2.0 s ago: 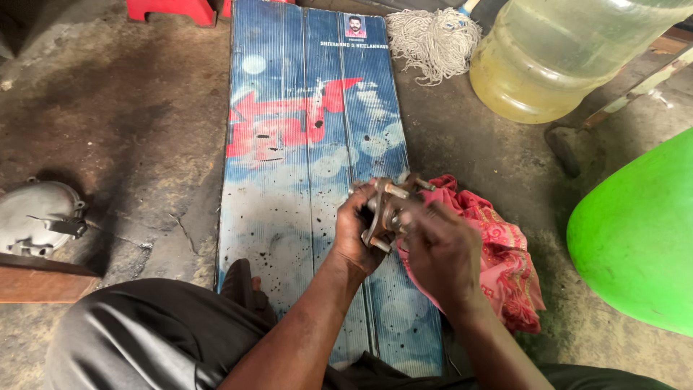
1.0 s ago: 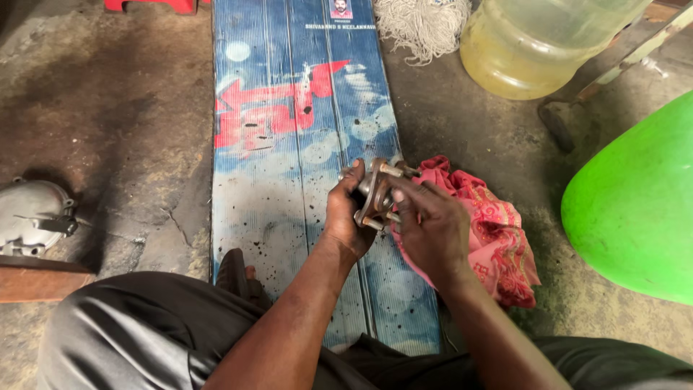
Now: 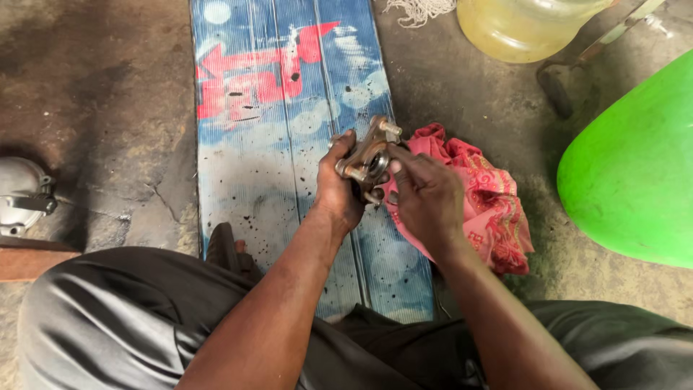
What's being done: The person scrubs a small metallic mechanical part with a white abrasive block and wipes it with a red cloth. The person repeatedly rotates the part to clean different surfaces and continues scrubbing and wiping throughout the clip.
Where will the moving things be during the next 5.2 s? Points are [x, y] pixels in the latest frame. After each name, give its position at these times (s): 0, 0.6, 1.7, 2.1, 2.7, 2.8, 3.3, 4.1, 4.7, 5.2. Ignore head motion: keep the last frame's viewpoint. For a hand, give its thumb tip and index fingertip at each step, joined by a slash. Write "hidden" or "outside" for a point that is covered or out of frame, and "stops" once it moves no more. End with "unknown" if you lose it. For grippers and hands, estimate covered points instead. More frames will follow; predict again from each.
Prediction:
small gray sandpaper piece: hidden hidden hidden hidden hidden hidden hidden [412, 153] [412, 162] [406, 170]
left hand: [344, 133]/[378, 146] [344, 132]/[370, 139] [342, 132]/[366, 140] [338, 134]/[368, 135] [333, 131]/[360, 137] [336, 131]/[362, 138] [333, 134]/[356, 134] [333, 135]/[349, 142] [330, 137]/[353, 140] [340, 143]/[370, 143]
right hand: [390, 167]/[387, 148] [387, 167]/[382, 149] [384, 164]/[376, 146] [391, 160]/[386, 142] [382, 166]/[375, 147] [387, 161]/[383, 145] [439, 137]/[414, 136] [407, 157]/[417, 156] [398, 163]/[412, 144] [386, 168]/[388, 149]

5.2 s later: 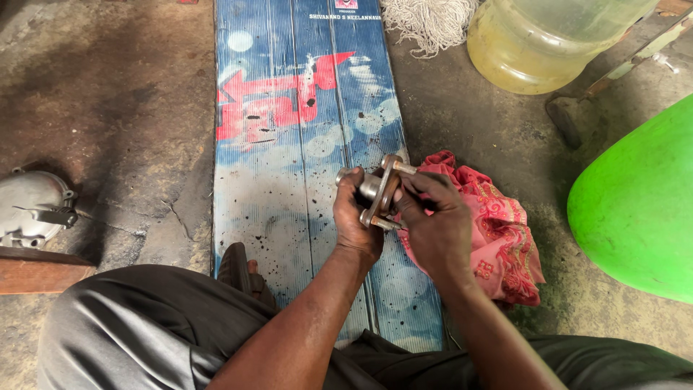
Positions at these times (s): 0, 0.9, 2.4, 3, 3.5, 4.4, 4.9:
small gray sandpaper piece: [418, 197] hidden hidden hidden hidden hidden [408, 167]
left hand: [354, 168]/[382, 168] [353, 167]/[366, 171] [358, 171]/[387, 177] [353, 172]/[376, 175] [353, 169]/[383, 172] [352, 164]/[390, 164] [351, 165]/[385, 167]
right hand: [398, 194]/[400, 175] [409, 193]/[403, 182] [412, 195]/[402, 181] [403, 195]/[400, 179] [406, 190]/[401, 177] [396, 193]/[389, 181] [420, 184]/[416, 180]

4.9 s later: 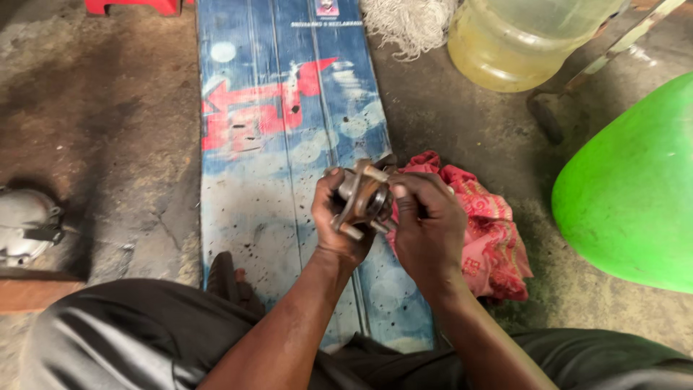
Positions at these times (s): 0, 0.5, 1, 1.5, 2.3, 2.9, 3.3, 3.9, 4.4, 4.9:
metal wheel hub with studs: [363, 199] [362, 198] [355, 196] [357, 195] [363, 192] stops
left hand: [334, 169]/[368, 170] [332, 170]/[359, 169] [329, 163]/[380, 155] [330, 171]/[373, 166] [333, 165]/[361, 174] [340, 167]/[384, 170] [345, 166]/[386, 168] [345, 161]/[383, 175] [344, 166]/[386, 171] [342, 166]/[385, 168]
right hand: [399, 186]/[396, 182] [399, 202]/[393, 178] [383, 199]/[376, 181] [388, 200]/[381, 181] [388, 206]/[373, 186] [387, 205]/[374, 193] [388, 204]/[378, 196] [395, 204]/[376, 180] [390, 213]/[374, 201] [393, 194]/[380, 177]

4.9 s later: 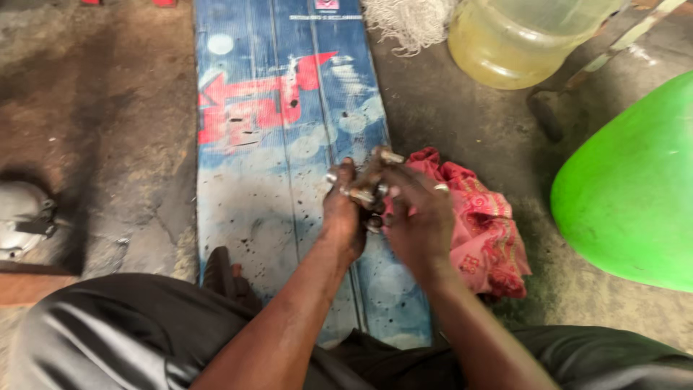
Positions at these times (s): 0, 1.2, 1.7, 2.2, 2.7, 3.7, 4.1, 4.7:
metal wheel hub with studs: [367, 184] [339, 172] [353, 182] [369, 189] [348, 178] [350, 183] [361, 194] [365, 189]
red patterned cloth: [476, 225] [476, 225] [471, 222] [471, 231] [453, 230] [431, 237] [456, 238] [453, 233]
left hand: [342, 160]/[386, 163] [304, 148]/[333, 145] [331, 154]/[355, 163] [349, 169]/[358, 174] [326, 159]/[345, 158] [323, 159]/[350, 152] [341, 162]/[357, 170] [341, 164]/[351, 170]
right hand: [394, 189]/[381, 171] [464, 165]/[480, 172] [404, 203]/[415, 207] [396, 207]/[394, 183] [374, 247]/[351, 223] [413, 191]/[407, 184] [380, 215]/[379, 182] [379, 207]/[397, 160]

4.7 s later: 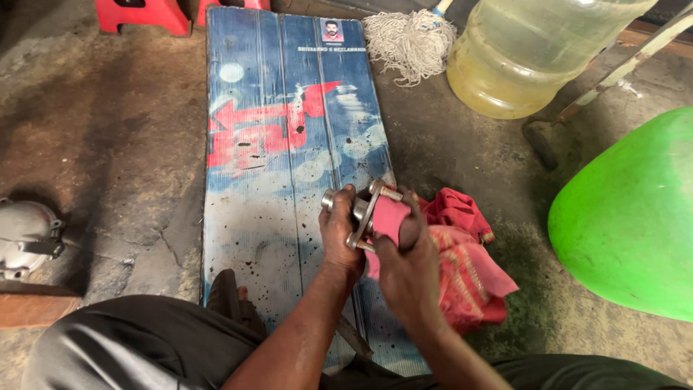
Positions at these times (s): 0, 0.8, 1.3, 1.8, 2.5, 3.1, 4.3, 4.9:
metal wheel hub with studs: [367, 214] [360, 207] [345, 198] [363, 211] [354, 212] [354, 212] [348, 212] [365, 213]
red patterned cloth: [455, 262] [435, 265] [443, 268] [460, 259] stops
left hand: [345, 191]/[354, 196] [333, 185]/[367, 183] [311, 179]/[341, 164] [335, 186]/[366, 190] [324, 188]/[360, 180] [323, 188]/[366, 178] [317, 193]/[346, 180] [331, 181]/[373, 182]
right hand: [382, 234]/[400, 188] [449, 200]/[452, 202] [448, 258]/[462, 229] [380, 215]/[380, 199] [364, 230]/[359, 199] [372, 216]/[369, 191] [359, 228]/[353, 198] [398, 202]/[403, 179]

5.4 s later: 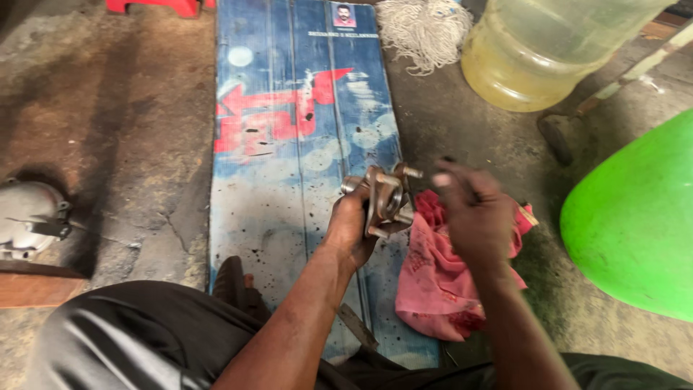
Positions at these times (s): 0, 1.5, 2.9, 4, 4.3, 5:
small gray sandpaper piece: [446, 168] hidden hidden hidden hidden [437, 183]
left hand: [372, 175]/[397, 176] [367, 171]/[393, 180] [365, 178]/[394, 180] [360, 178]/[388, 181] [364, 180]/[384, 182] [356, 171]/[369, 173]
right hand: [440, 178]/[441, 165] [400, 198]/[402, 184] [402, 201]/[399, 187] [399, 203]/[396, 189] [402, 205]/[398, 194] [434, 198]/[446, 184]

